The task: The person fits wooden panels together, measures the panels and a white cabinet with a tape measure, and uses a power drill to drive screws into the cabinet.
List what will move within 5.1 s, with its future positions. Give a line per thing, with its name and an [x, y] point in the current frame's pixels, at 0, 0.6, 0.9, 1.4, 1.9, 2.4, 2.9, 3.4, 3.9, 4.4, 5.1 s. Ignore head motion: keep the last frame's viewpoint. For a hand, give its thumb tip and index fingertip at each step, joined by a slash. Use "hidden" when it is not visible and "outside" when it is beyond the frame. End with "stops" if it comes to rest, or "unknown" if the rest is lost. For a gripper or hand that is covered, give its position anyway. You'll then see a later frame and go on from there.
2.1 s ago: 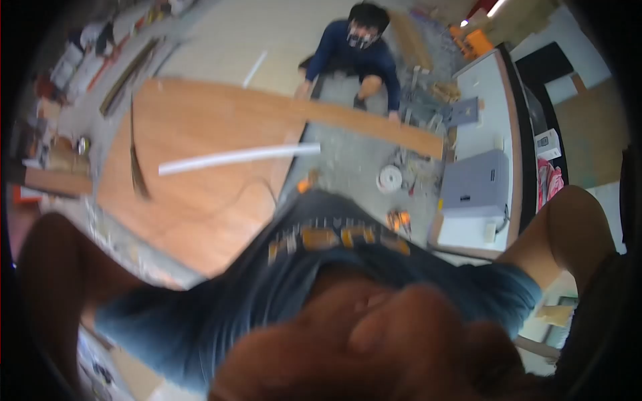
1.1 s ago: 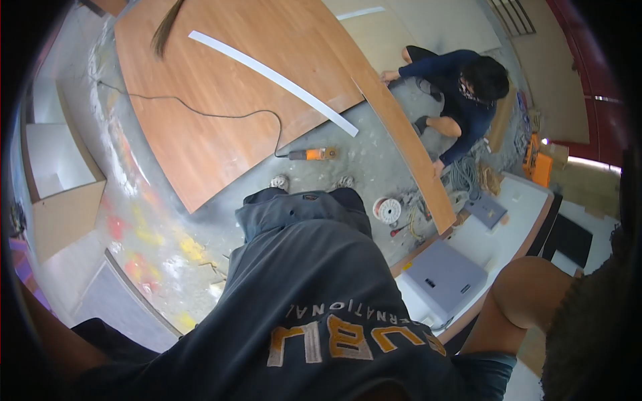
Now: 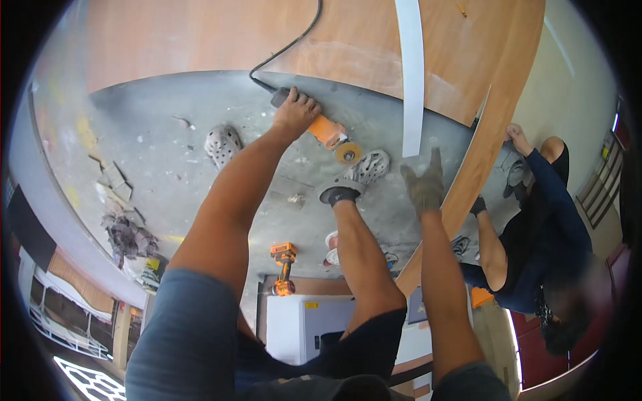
orange corded angle grinder: [320, 127] [273, 143] [199, 154] [137, 190] [146, 176] [141, 153] [146, 148] [146, 149] [159, 109] stops
long white strip: [411, 45] [464, 30] [483, 4] hidden outside [455, 10] stops
large wood-grain panel: [291, 25] [291, 25] [291, 25] [291, 25] [291, 25] [291, 25] [231, 30] [239, 21] outside outside outside
left hand: [308, 117]/[319, 104] [256, 137]/[262, 122] [190, 164]/[183, 145] [137, 211]/[123, 199] [140, 188]/[133, 176] [145, 164]/[137, 158] [156, 157]/[139, 149] [157, 165]/[136, 155] [183, 70]/[216, 73] [290, 41]/[313, 32] [288, 51]/[306, 35]
right hand: [409, 172]/[439, 153] [448, 133]/[466, 118] [472, 130]/[491, 117] [438, 162]/[467, 147] [406, 85]/[442, 77] [338, 100]/[327, 100] [324, 61]/[313, 51] [331, 56]/[322, 50] [393, 75]/[373, 57] [408, 76]/[393, 56] [394, 76]/[384, 55]

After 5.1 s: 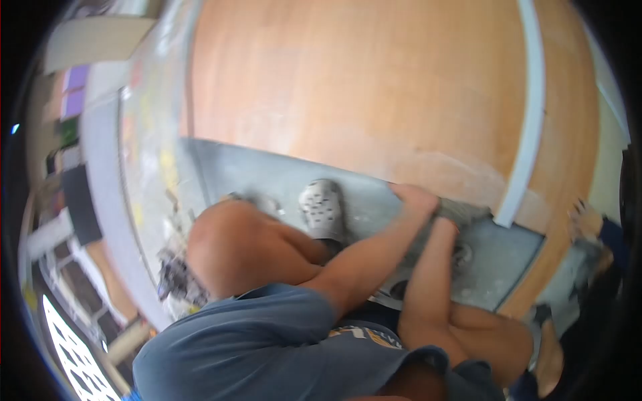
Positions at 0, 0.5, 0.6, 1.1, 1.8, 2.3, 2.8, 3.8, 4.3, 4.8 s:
large wood-grain panel: [376, 65] [450, 72] [448, 66] [458, 60] [420, 57] [433, 40] [467, 25] [427, 9] [442, 31] [441, 44]
left hand: [393, 163]/[411, 147] [449, 180]/[434, 174] [447, 182]/[433, 176] [452, 187]/[433, 176] [410, 163]/[431, 149] [424, 149]/[445, 132] [459, 185]/[444, 177] [403, 158]/[424, 144] [406, 170]/[428, 154] [413, 169]/[433, 155]
right hand: [488, 191]/[479, 168] [501, 192]/[499, 170] [499, 190]/[497, 170] [503, 194]/[496, 176] [462, 167]/[457, 162] [477, 164]/[474, 160] [488, 177]/[473, 174] [467, 164]/[456, 158] [482, 208]/[469, 182] [452, 183]/[463, 175]

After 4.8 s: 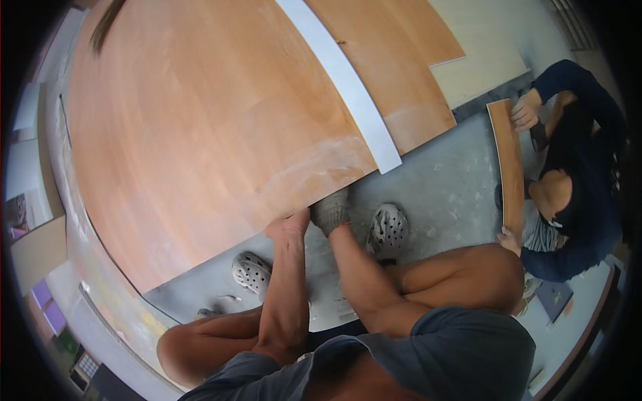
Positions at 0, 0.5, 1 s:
large wood-grain panel: [216, 95] [248, 103] [243, 108]
left hand: [265, 207]/[274, 181] [278, 198]/[289, 181] [278, 195]/[289, 177]
right hand: [306, 187]/[314, 171] [316, 171]/[320, 162] [304, 175]/[305, 168]

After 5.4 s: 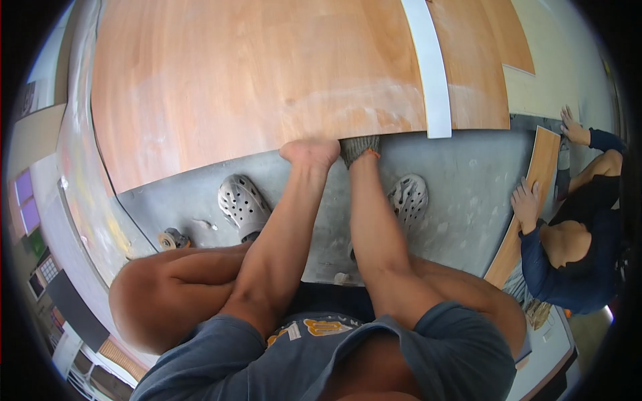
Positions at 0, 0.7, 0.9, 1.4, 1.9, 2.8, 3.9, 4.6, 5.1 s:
large wood-grain panel: [281, 50] [279, 57] [277, 57] [277, 49] outside stops
left hand: [290, 125]/[303, 99] [292, 131]/[305, 107] [288, 130]/[302, 106] [286, 117]/[303, 94] [273, 174]/[297, 177] unknown

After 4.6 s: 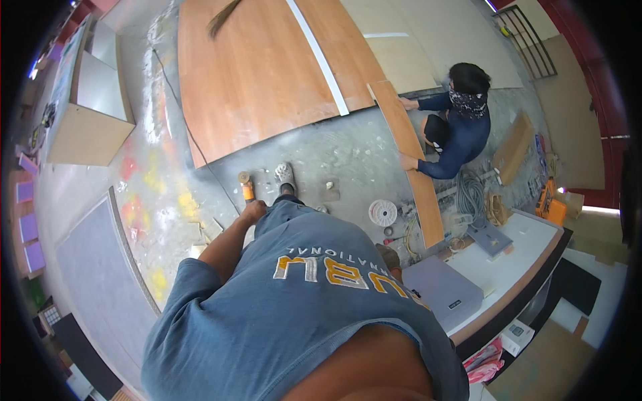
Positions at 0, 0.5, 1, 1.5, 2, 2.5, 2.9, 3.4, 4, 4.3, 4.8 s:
left hand: [270, 211]/[266, 210] [257, 198]/[252, 202] [263, 203]/[264, 202] [273, 205]/[266, 209] [265, 210]/[262, 210] [268, 209]/[262, 212] [268, 219]/[263, 220] [270, 195]/[259, 197] [267, 209]/[261, 213] stops
right hand: [374, 246]/[374, 244] [375, 254]/[372, 255] [369, 250]/[368, 249] [372, 251]/[368, 256] [374, 252]/[374, 254] [370, 241]/[367, 242] [367, 260]/[368, 254] [371, 244]/[368, 243] [365, 247]/[364, 245] [370, 242]/[365, 245] [370, 250]/[368, 243]

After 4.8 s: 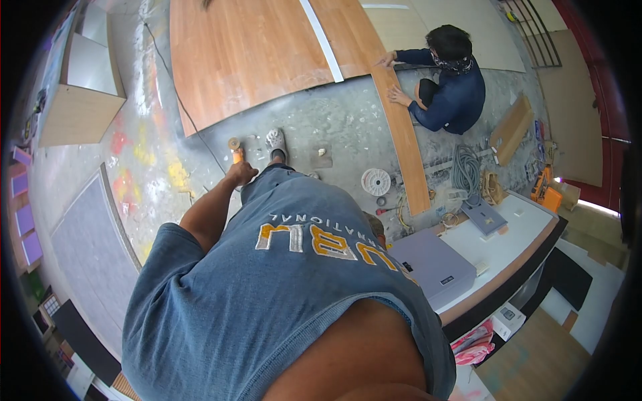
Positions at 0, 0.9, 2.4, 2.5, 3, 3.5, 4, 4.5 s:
left hand: [255, 172]/[250, 175] [257, 174]/[249, 174] [247, 183]/[248, 182] [248, 187]/[247, 184] [241, 157]/[234, 160] [134, 72]/[124, 83] [203, 113]/[197, 110] [249, 178]/[244, 177]

